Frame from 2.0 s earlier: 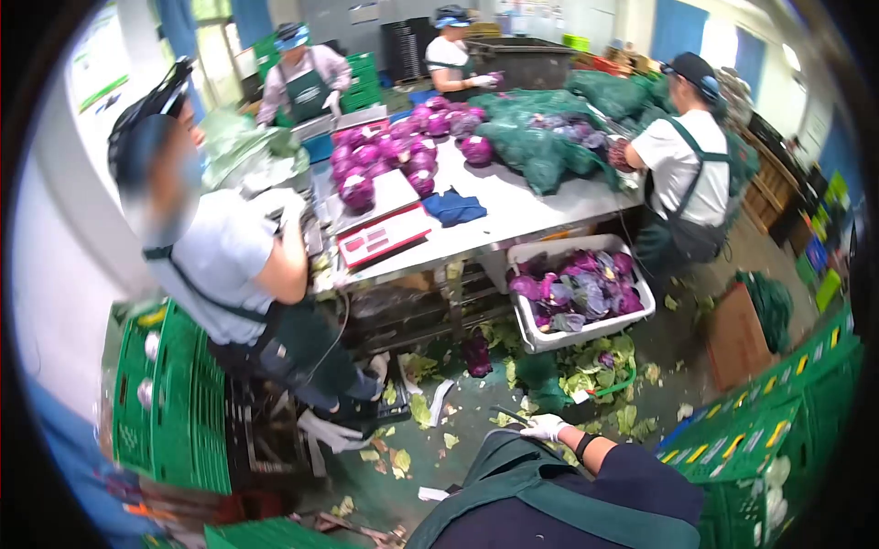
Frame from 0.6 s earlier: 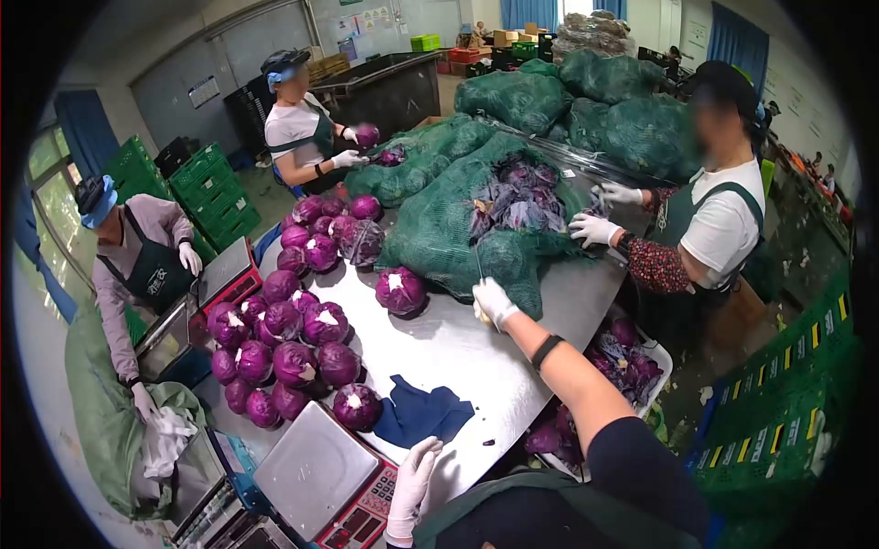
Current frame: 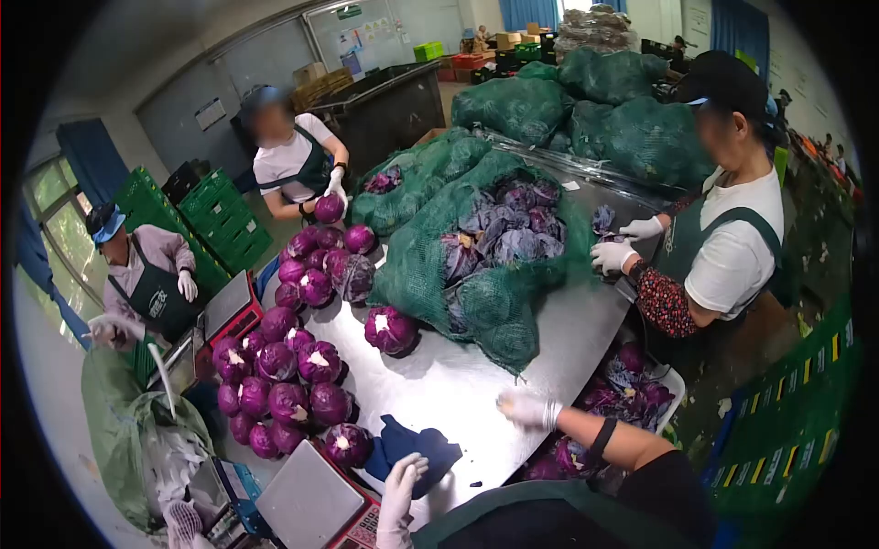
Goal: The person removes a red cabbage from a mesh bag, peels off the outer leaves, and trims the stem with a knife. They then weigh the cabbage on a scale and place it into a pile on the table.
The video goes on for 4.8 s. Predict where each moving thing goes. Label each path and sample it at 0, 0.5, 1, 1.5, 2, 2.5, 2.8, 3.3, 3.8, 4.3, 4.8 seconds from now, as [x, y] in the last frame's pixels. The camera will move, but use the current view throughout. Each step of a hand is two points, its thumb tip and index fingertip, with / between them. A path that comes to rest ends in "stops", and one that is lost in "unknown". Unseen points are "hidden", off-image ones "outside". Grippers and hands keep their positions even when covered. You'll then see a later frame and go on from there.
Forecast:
trimming knife: hidden hidden [530, 286] [499, 347] [461, 412] [499, 391] [520, 379] [510, 406] [498, 433] [494, 428] hidden
red cabbage: [488, 296] [488, 296] [497, 294] [478, 402] [473, 425] [496, 423] [492, 424] [480, 435] [476, 434] [476, 443] [462, 464]
gray-purple cabbage leaf: hidden hidden hidden hidden hidden hidden hidden [521, 421] [537, 410] stops
left hand: [413, 466]/[417, 455] [446, 416]/[448, 403] [495, 291]/[473, 273] [474, 415]/[461, 392] [474, 444]/[468, 422] [510, 453]/[508, 418] [499, 448]/[496, 416] [480, 456]/[470, 416] [492, 453]/[458, 418] [481, 465]/[456, 422] [473, 483]/[432, 451]
right hand: [499, 405]/[499, 403] [560, 373]/[566, 374] [521, 297]/[523, 299] [491, 428]/[498, 379] [482, 429]/[494, 402] [516, 420]/[527, 410] [520, 403]/[520, 397] [528, 413]/[528, 404] [514, 448]/[516, 440] [502, 441]/[498, 421] [485, 451]/[484, 437]

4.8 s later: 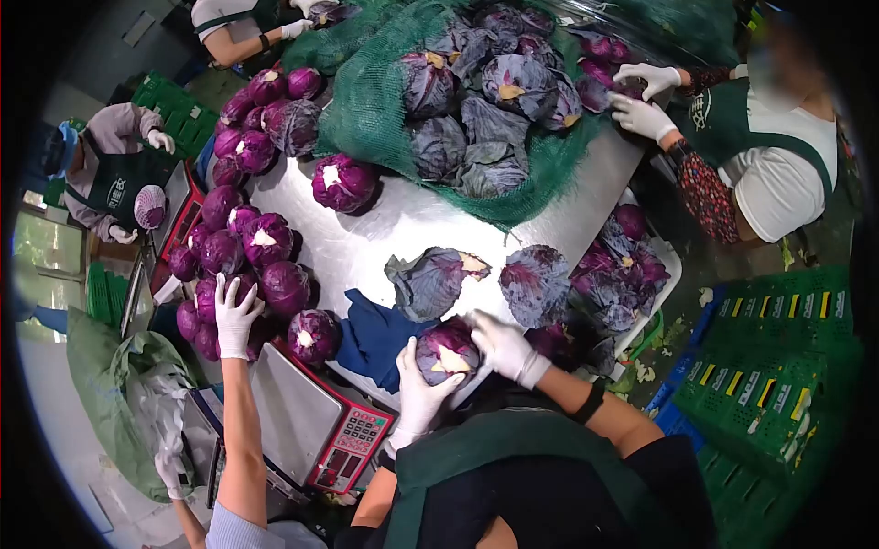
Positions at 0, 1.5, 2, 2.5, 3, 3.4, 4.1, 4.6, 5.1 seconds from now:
trimming knife: hidden hidden hidden hidden [538, 287] [569, 276] hidden hidden [610, 192]
red cabbage: [446, 354] [472, 342] [473, 326] [475, 328] [455, 311] [435, 345] [212, 344] [209, 324] [209, 324]
red cabbage: hidden hidden hidden hidden [569, 158] [569, 158] [569, 158] [568, 172] [592, 218]
gray cabbage leaf with stem: [433, 281] [433, 281] [433, 281] [433, 281] [433, 281] [433, 281] [433, 281] [480, 266] hidden
left hand: [461, 377]/[409, 339] [479, 375]/[451, 325] [473, 344]/[440, 312] [484, 341]/[444, 312] [466, 318]/[420, 299] [406, 347]/[431, 317] [210, 364]/[204, 355] [497, 285]/[491, 254] [569, 254]/[546, 211]
right hand: [473, 335]/[470, 315] [537, 281]/[547, 272] [522, 325]/[523, 317] [506, 337]/[509, 304] [544, 301]/[537, 313] [554, 295]/[562, 265] [530, 305]/[525, 291] [567, 179]/[584, 156] [595, 218]/[595, 208]

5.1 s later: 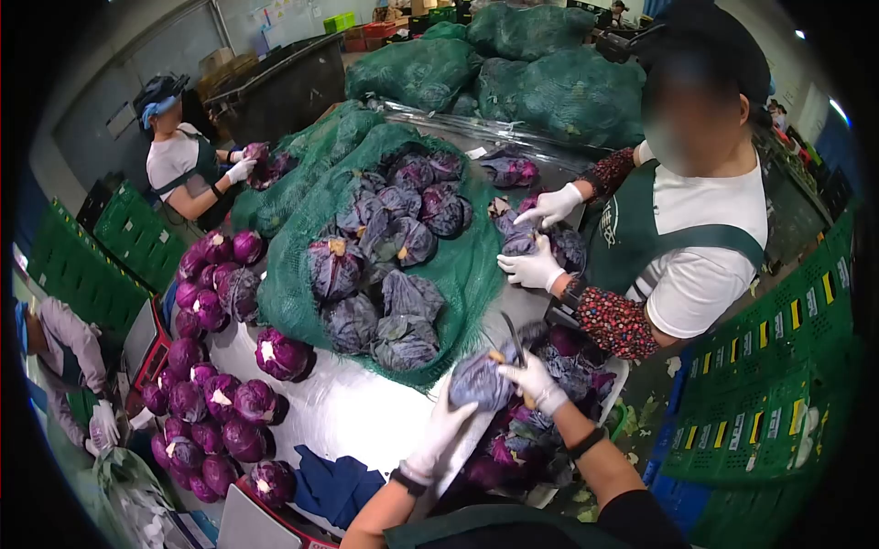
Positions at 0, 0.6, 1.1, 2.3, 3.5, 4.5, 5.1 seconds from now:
trimming knife: [514, 340] hidden hidden [438, 434] hidden [438, 404] [440, 414]
red cabbage: [481, 383] [413, 475] [402, 493] [398, 496] [382, 496] [402, 468] [405, 486]
curled purple cabbage leaf: hidden hidden hidden hidden [419, 453] [496, 355] [496, 355]
left hand: [477, 407]/[453, 372] [436, 485]/[404, 452] [420, 508]/[378, 471] [403, 502]/[369, 484] [379, 501]/[357, 468] [412, 490]/[375, 456] [408, 514]/[383, 468]
right hand: [499, 370]/[502, 358] [417, 466]/[423, 438] [518, 435]/[530, 409] [440, 453]/[436, 447] [440, 463]/[441, 459] [443, 420]/[444, 419] [445, 441]/[448, 439]

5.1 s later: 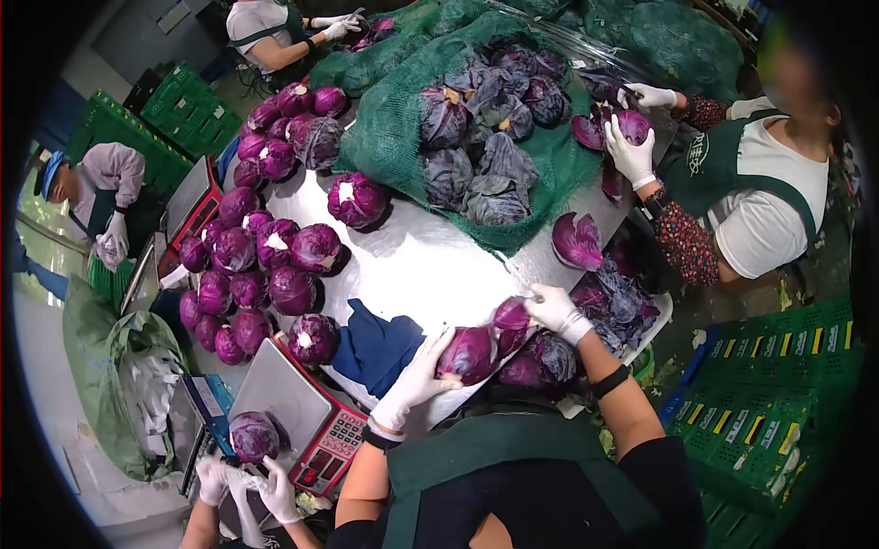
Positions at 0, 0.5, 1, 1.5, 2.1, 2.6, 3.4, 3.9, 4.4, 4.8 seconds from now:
trimming knife: [521, 280] hidden hidden hidden hidden hidden [479, 290] hidden hidden hidden
red cabbage: [466, 354] [440, 356] [356, 344] [222, 320] stops
red cabbage: [494, 202] [494, 202] [494, 202] [494, 202] [494, 202] [499, 215] [456, 320] [465, 331] [448, 356] [470, 344]
left hand: [463, 386]/[451, 327] [442, 361]/[420, 332] [311, 358]/[343, 329] [201, 344]/[218, 337] [482, 241]/[479, 227] [478, 224]/[465, 219] [468, 352]/[426, 314] [483, 354]/[445, 307] [450, 381]/[440, 347] [472, 358]/[444, 316]
right hand: [520, 310]/[521, 309] [496, 344]/[494, 328] [516, 328]/[514, 320] [519, 350]/[518, 342] [509, 199]/[515, 186] [533, 208]/[527, 198] [472, 320]/[473, 303] [484, 295]/[493, 278] [557, 336]/[569, 324] [490, 334]/[500, 308]

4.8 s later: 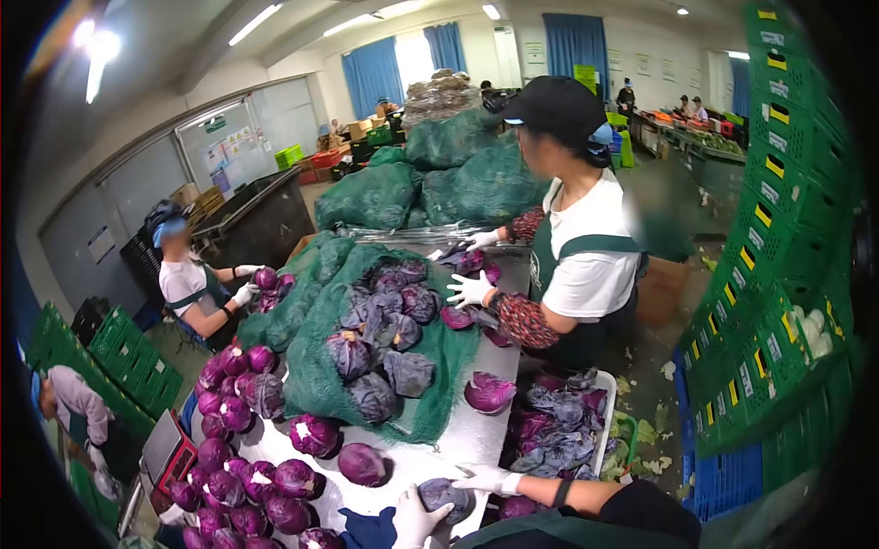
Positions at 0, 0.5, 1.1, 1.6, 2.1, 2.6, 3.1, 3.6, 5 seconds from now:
red cabbage: [445, 501] [443, 515] [437, 510] [444, 506] [443, 507] [440, 507] [440, 507] [424, 509] [433, 519]
left hand: [451, 508]/[414, 490] [449, 525]/[425, 505] [444, 502]/[419, 495] [446, 498]/[420, 495] [447, 498]/[422, 495] [447, 498]/[421, 495] [447, 497]/[422, 493] [445, 508]/[409, 499] [439, 538]/[407, 532]
right hand: [455, 487]/[455, 467] [443, 510]/[432, 491] [447, 494]/[439, 484] [459, 484]/[460, 486] [459, 483]/[455, 484] [457, 484]/[457, 486] [454, 483]/[452, 485] [447, 482]/[440, 476] [466, 503]/[454, 482]

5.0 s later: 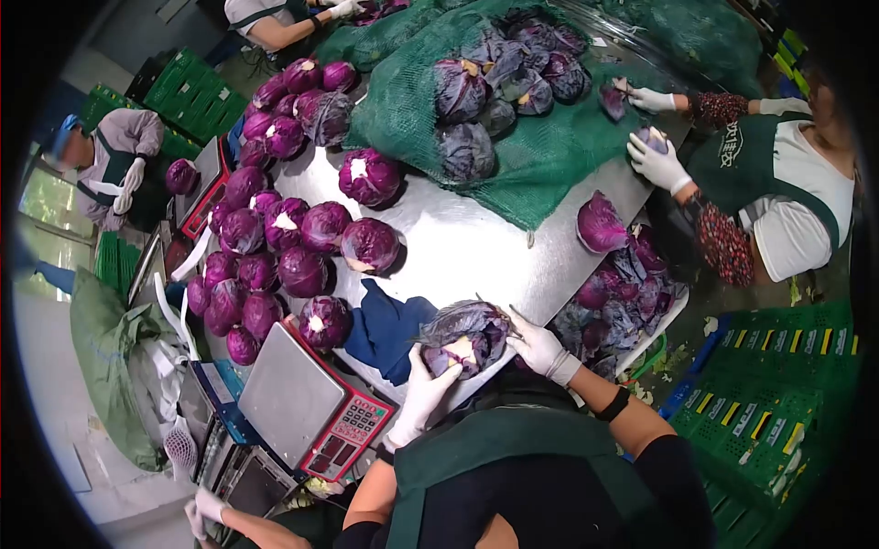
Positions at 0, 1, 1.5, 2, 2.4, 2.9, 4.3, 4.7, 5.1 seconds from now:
trimming knife: [494, 313] hidden hidden hidden hidden hidden [466, 304] [510, 246] [456, 316]
red cabbage: [463, 342] [471, 333] [472, 331] [457, 348] [464, 361] [465, 354] [449, 337] [414, 331] [418, 316]
left hand: [457, 370]/[426, 341] [479, 340]/[451, 312] [471, 338]/[453, 308] [468, 356]/[431, 320] [468, 371]/[442, 330] [469, 356]/[454, 319] [459, 351]/[420, 320] [393, 335]/[389, 316] [438, 325]/[380, 312]
right hand: [508, 342]/[509, 308] [491, 340]/[497, 306] [503, 290]/[500, 283] [475, 338]/[480, 326] [476, 343]/[485, 316] [478, 347]/[482, 330] [463, 331]/[463, 318] [514, 292]/[522, 274] [453, 338]/[465, 334]

